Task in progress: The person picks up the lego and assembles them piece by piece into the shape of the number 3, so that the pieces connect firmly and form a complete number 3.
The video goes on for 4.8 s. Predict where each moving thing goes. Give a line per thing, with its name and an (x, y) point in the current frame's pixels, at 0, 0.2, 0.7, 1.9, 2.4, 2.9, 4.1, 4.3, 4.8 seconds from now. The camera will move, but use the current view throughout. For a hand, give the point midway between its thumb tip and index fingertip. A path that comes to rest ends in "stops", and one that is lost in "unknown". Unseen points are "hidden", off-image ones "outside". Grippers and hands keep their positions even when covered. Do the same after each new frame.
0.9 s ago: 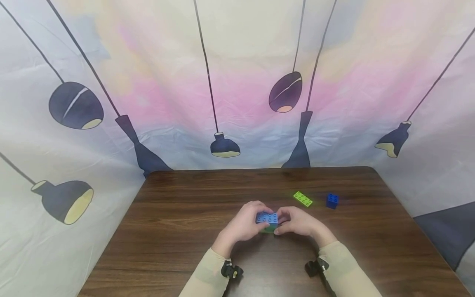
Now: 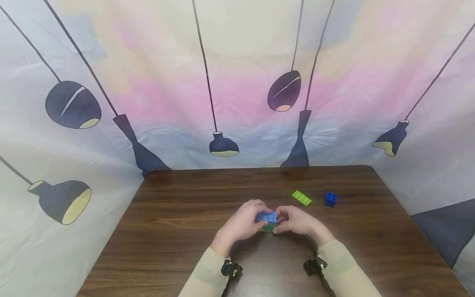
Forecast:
left hand: (265, 220) (265, 220) (263, 220) (264, 222) (265, 221) (263, 218) (254, 220) stops

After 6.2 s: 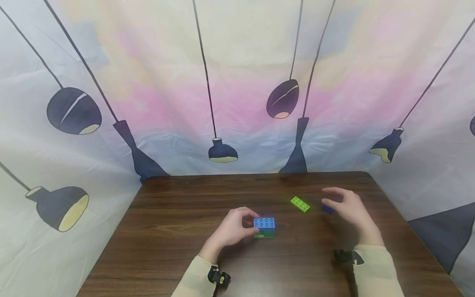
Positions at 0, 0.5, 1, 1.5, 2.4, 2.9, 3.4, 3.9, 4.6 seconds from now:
dark blue square brick: (327, 208) (327, 208) (329, 205) (329, 206) (329, 206) (322, 202) (302, 201) (288, 205) (278, 212)
right hand: (318, 195) (324, 202) (324, 203) (325, 207) (325, 208) (317, 202) (297, 201) (283, 206) (273, 213)

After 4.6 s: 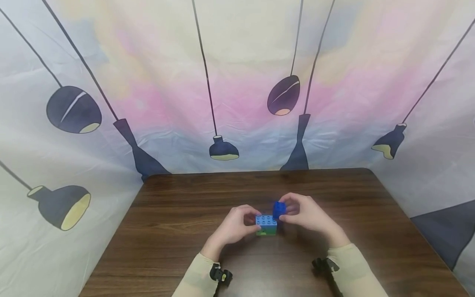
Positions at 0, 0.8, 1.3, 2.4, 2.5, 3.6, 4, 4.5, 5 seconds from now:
dark blue square brick: (279, 210) (274, 215) stops
right hand: (274, 211) (269, 217) stops

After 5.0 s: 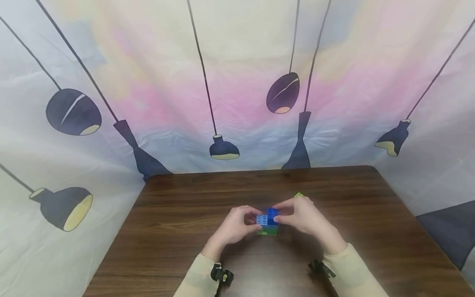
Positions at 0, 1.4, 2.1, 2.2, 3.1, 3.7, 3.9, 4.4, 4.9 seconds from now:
right hand: (268, 215) (269, 215) (268, 215) (268, 215) (295, 194) (301, 198) (303, 201) stops

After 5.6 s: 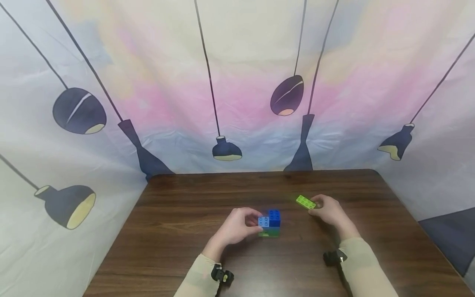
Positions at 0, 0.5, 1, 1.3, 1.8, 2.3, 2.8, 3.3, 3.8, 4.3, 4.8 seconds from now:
lime green flat brick: (306, 202) (305, 203) (305, 202) (303, 202) (290, 201) (273, 208) (269, 212) stops
right hand: (306, 207) (306, 207) (306, 207) (303, 206) (292, 204) (276, 212) (272, 214) stops

